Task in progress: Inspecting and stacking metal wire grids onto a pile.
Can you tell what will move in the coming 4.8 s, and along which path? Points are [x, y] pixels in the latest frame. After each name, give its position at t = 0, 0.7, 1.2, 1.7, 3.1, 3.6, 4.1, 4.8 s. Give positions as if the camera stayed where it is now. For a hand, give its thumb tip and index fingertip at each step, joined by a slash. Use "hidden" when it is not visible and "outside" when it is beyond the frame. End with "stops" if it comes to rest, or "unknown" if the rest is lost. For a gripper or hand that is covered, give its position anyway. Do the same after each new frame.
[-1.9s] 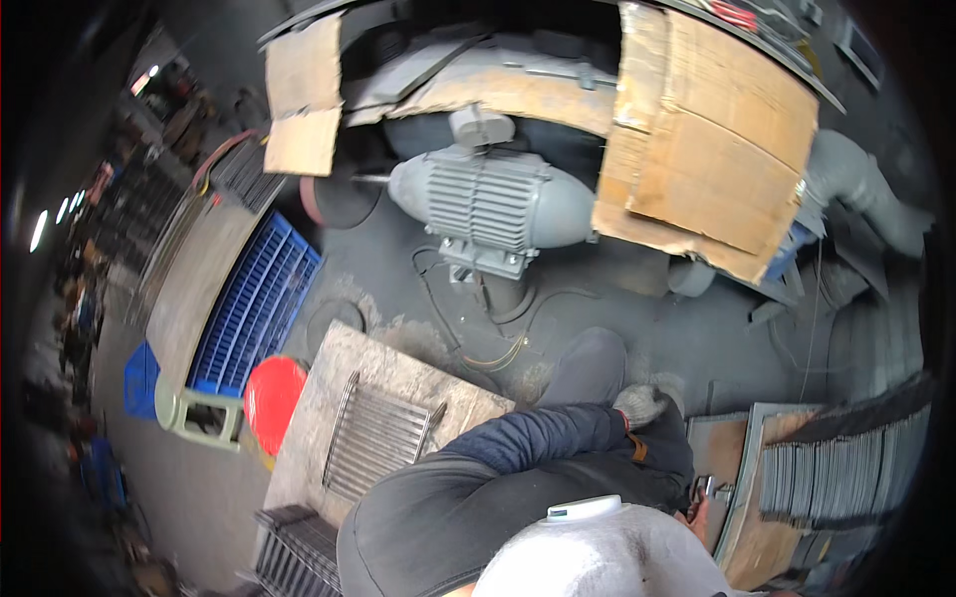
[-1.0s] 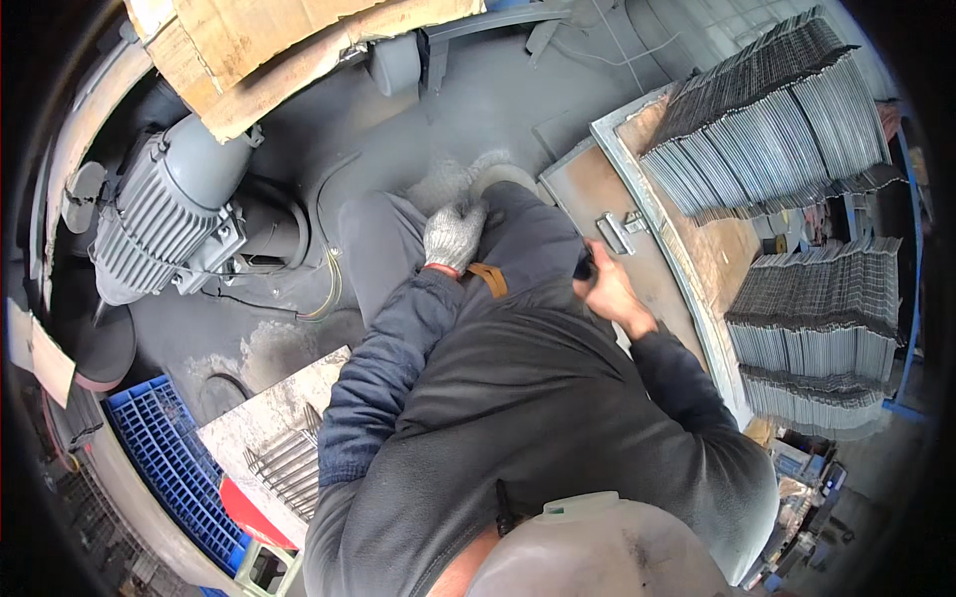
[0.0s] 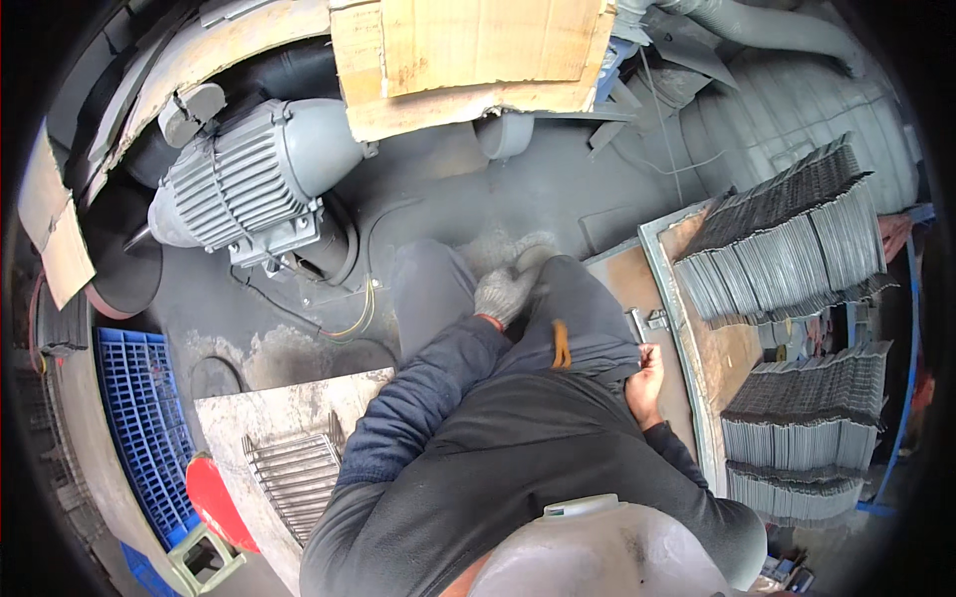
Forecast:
left hand: [535, 269]/[518, 276] [513, 245]/[522, 261] [493, 205]/[521, 222] [502, 260]/[498, 272] [466, 278]/[464, 271] [494, 289]/[494, 285] [549, 304]/[538, 300] [549, 314]/[534, 309]
right hand: [632, 368]/[637, 353] [677, 361]/[683, 338] [579, 220]/[549, 229] [512, 245]/[500, 250] [467, 271]/[461, 282] [478, 283]/[469, 284] [495, 248]/[480, 249] [471, 287]/[469, 272]

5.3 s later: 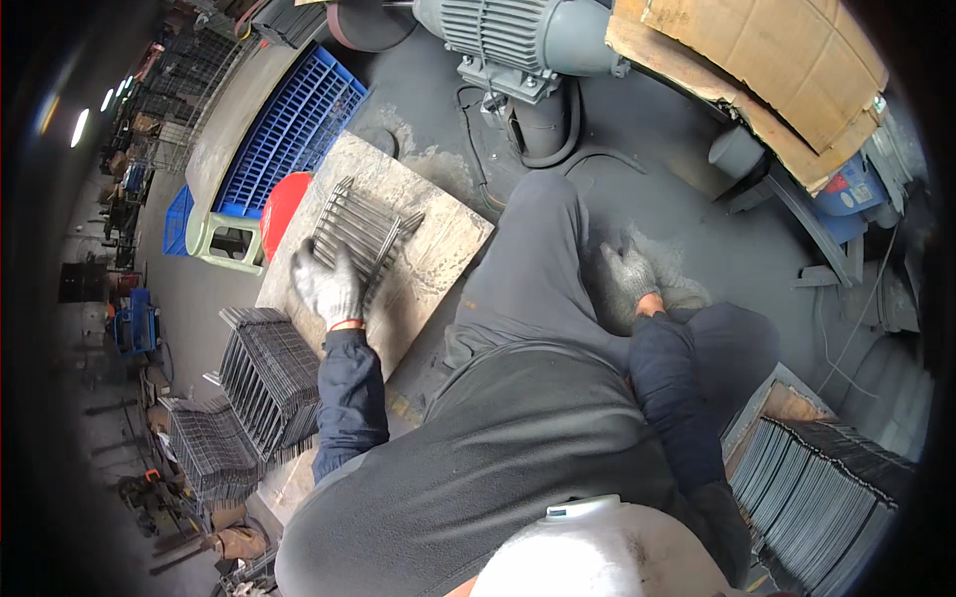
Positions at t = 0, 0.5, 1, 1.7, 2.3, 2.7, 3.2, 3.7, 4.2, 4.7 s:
metal wire grid: [358, 234] [357, 242] [350, 251] [346, 253] [322, 237] [396, 273] [398, 301] [557, 238] [686, 242] [727, 242]
left hand: [341, 244]/[309, 240] [338, 260]/[302, 268] [314, 297]/[310, 306] [314, 286]/[318, 287] [303, 263]/[303, 251] [377, 249]/[373, 235] [383, 271]/[384, 252] [476, 221]/[474, 205] [636, 199]/[628, 198] [703, 203]/[688, 201]
right hand: [606, 247]/[623, 234] [611, 249]/[627, 242] [607, 248]/[622, 243] [618, 227]/[638, 219] [623, 202]/[635, 191] [643, 180]/[640, 174] [643, 167]/[632, 159] [672, 227]/[659, 197] [734, 259]/[731, 250] [769, 257]/[767, 254]

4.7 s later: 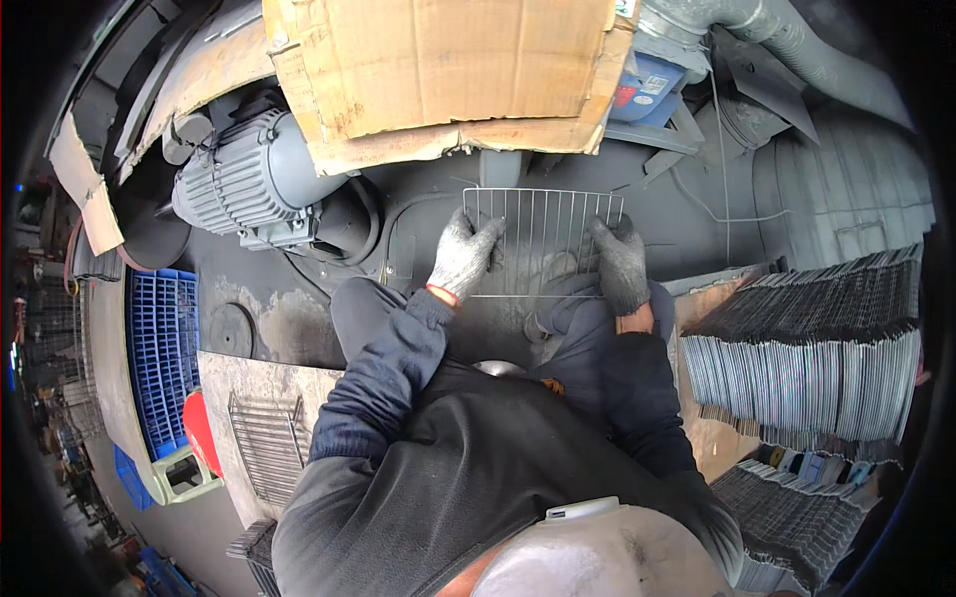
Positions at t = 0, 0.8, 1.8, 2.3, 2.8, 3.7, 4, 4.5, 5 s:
metal wire grid: [541, 243] [479, 247] [512, 248] [479, 252] [412, 259] [522, 234] [506, 247] [496, 245] [472, 251]
left hand: [499, 225]/[487, 230] [447, 230]/[439, 233] [469, 224]/[462, 239] [431, 234]/[433, 234] [358, 248]/[358, 248] [452, 268]/[417, 246] [467, 248]/[460, 250] [455, 228]/[450, 230] [435, 233]/[430, 241]
right hand: [590, 222]/[588, 217] [540, 227]/[542, 223] [566, 226]/[566, 218] [545, 263]/[540, 254] [455, 269]/[456, 257] [558, 278]/[557, 258] [581, 263]/[591, 250] [548, 242]/[546, 240] [528, 247]/[526, 251]

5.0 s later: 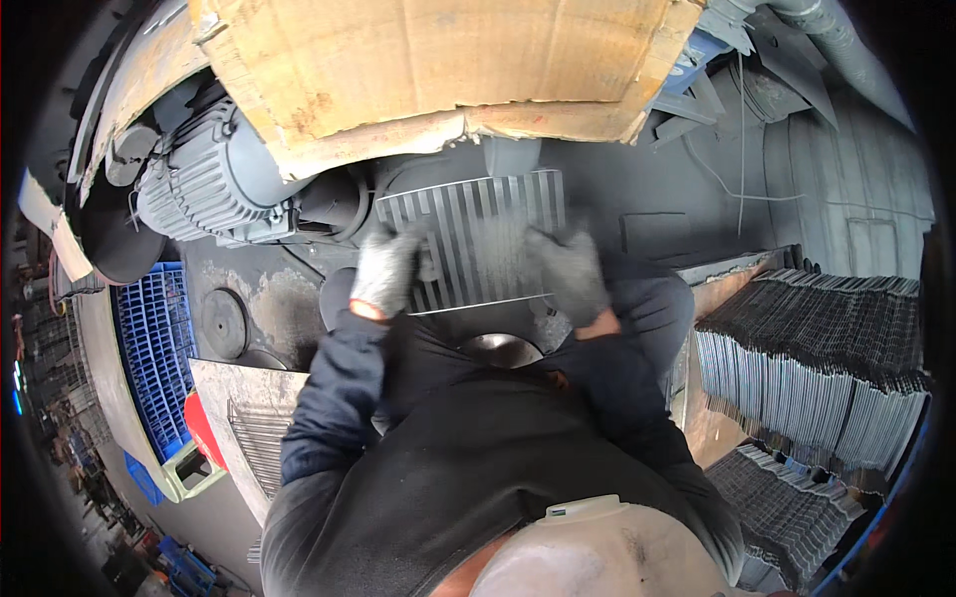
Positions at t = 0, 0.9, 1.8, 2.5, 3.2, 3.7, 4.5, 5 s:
metal wire grid: [472, 242] [543, 244] [388, 288] [500, 233] [466, 228] [562, 211] hidden hidden
left hand: [429, 224]/[424, 231] [488, 215]/[490, 215] [322, 294]/[319, 276] [443, 241]/[425, 233] [411, 219]/[398, 221] [497, 185]/[506, 191] [328, 342]/[331, 317] [441, 332]/[445, 316]
right hand: [536, 235]/[533, 238] [617, 241]/[611, 223] [452, 276]/[446, 258] [567, 217]/[570, 201] [519, 200]/[515, 187] [639, 196]/[621, 177] unknown

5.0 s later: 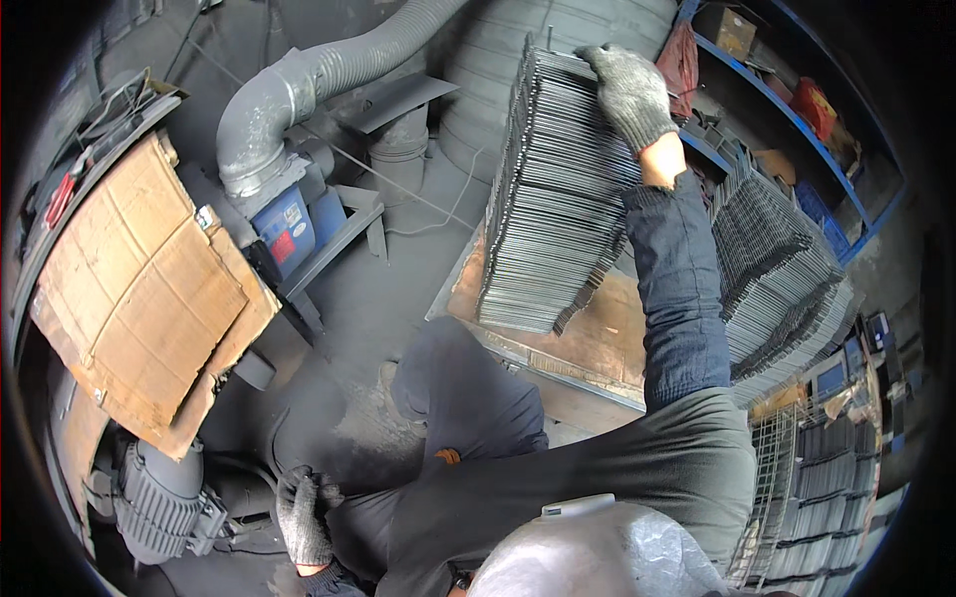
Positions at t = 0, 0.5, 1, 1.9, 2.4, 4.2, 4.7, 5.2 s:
metal wire grid: [575, 63] [593, 80] hidden hidden hidden hidden hidden hidden
tall stack of wire grids: [556, 194] [556, 194] [556, 194] [560, 175] [567, 177] [520, 194] [593, 233] [661, 260]
left hand: [306, 480]/[305, 472] [346, 399]/[347, 392] [511, 103]/[495, 75] [566, 84]/[529, 55] [574, 81]/[550, 71] [436, 303]/[461, 299] [504, 326]/[511, 319] [533, 341]/[540, 327]
right hand: [606, 69]/[583, 48] [565, 93]/[580, 70] [665, 165]/[693, 147] [689, 110]/[674, 102] [619, 58]/[603, 73] [565, 239]/[562, 234] [604, 285]/[602, 282] [625, 324]/[622, 326]

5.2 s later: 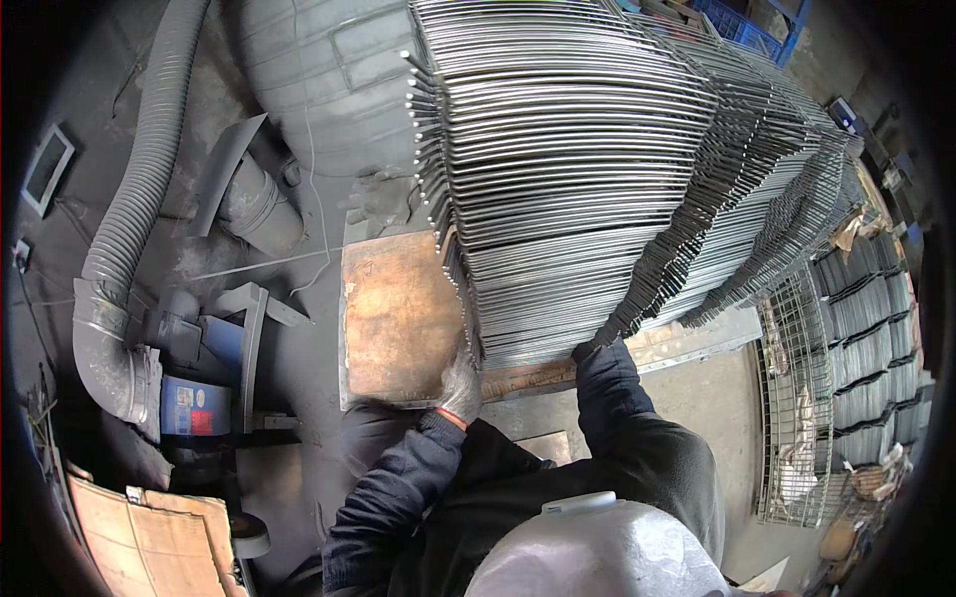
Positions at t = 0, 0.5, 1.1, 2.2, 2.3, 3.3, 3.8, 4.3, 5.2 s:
tall stack of wire grids: [568, 187] [581, 204] stops
left hand: [467, 355]/[469, 333] [415, 342]/[436, 337] [325, 383]/[358, 347] [322, 381]/[352, 352] [327, 374]/[356, 346] outside [693, 102]/[686, 40] [739, 105]/[702, 71] [711, 94]/[704, 65]
right hand: [564, 275]/[563, 276] [576, 340]/[570, 346] [389, 254]/[420, 239] [439, 225]/[479, 210] [433, 229]/[473, 213] [743, 63]/[738, 50] [736, 69]/[728, 53] [738, 77]/[722, 56] [740, 66]/[734, 54]

